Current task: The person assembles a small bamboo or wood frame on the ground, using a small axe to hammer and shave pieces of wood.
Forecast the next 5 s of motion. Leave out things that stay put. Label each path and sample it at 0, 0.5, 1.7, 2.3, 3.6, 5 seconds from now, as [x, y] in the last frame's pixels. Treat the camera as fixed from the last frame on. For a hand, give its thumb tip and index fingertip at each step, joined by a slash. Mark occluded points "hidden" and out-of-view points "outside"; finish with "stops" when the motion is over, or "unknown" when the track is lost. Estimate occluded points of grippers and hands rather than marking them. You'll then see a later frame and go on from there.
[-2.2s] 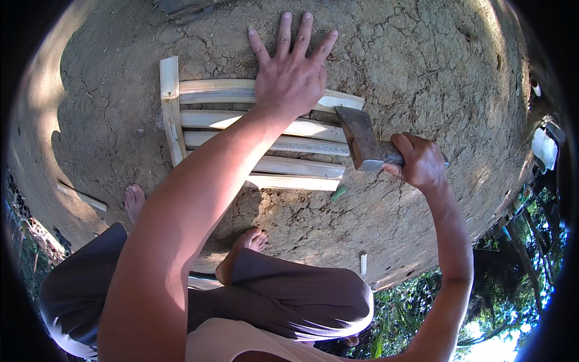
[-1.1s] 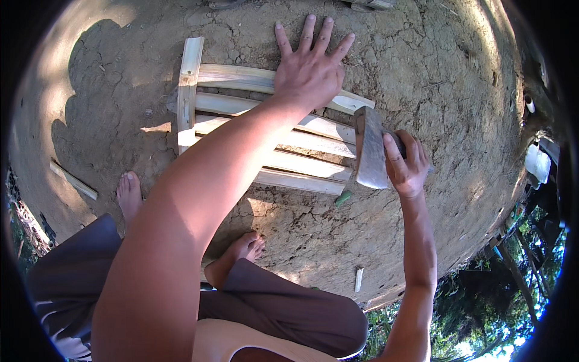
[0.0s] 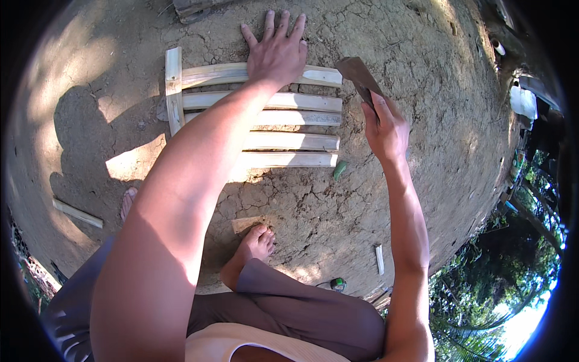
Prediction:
small axe: [366, 89] [334, 195] [376, 168] [349, 177] [349, 180] [363, 188]
left hand: [300, 41]/[301, 15] [301, 104]/[302, 75] [302, 104]/[304, 75] [296, 114]/[303, 87] stops
right hand: [365, 106]/[373, 87] [341, 203]/[347, 185] [362, 181]/[379, 161] [328, 183]/[362, 177] [347, 187]/[357, 165] [340, 190]/[373, 189]

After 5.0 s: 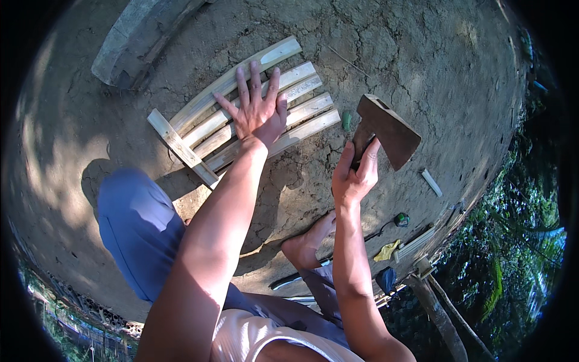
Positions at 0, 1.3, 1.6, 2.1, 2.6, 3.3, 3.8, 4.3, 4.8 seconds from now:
small axe: [371, 134] [273, 133] [275, 131] [303, 150] [329, 160] [386, 153] [385, 147] [377, 155] [386, 158]
slatted bamboo frame: [244, 118] [244, 118] [244, 118] [244, 118] [244, 118] [244, 118] [244, 118] [244, 118] [246, 106]
left hand: [281, 95]/[276, 70] [270, 96]/[264, 70] [268, 97]/[256, 70] [270, 98]/[262, 73] unknown
right hand: [351, 144]/[380, 130] [258, 140]/[269, 132] [265, 132]/[264, 128] [317, 150]/[290, 145] [310, 169]/[337, 157] [355, 158]/[396, 153] [358, 156]/[393, 147] [369, 168]/[379, 157] [318, 132]/[330, 110]

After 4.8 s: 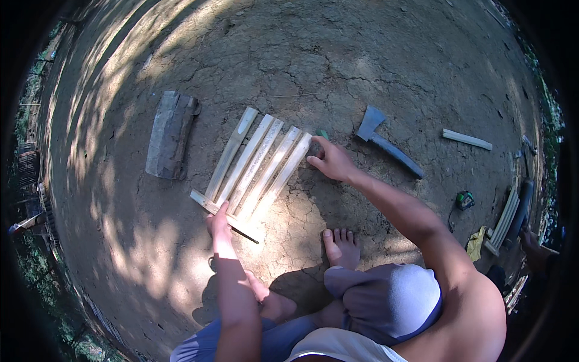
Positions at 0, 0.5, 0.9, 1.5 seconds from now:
slatted bamboo frame: [253, 169] [225, 164] [180, 99] [281, 181]
left hand: [224, 201]/[222, 204] [181, 187]/[180, 187] [155, 123]/[127, 119] [287, 234]/[306, 212]
right hand: [309, 160]/[313, 140] [324, 226]/[323, 203] [385, 261]/[393, 249] [356, 299]/[361, 290]

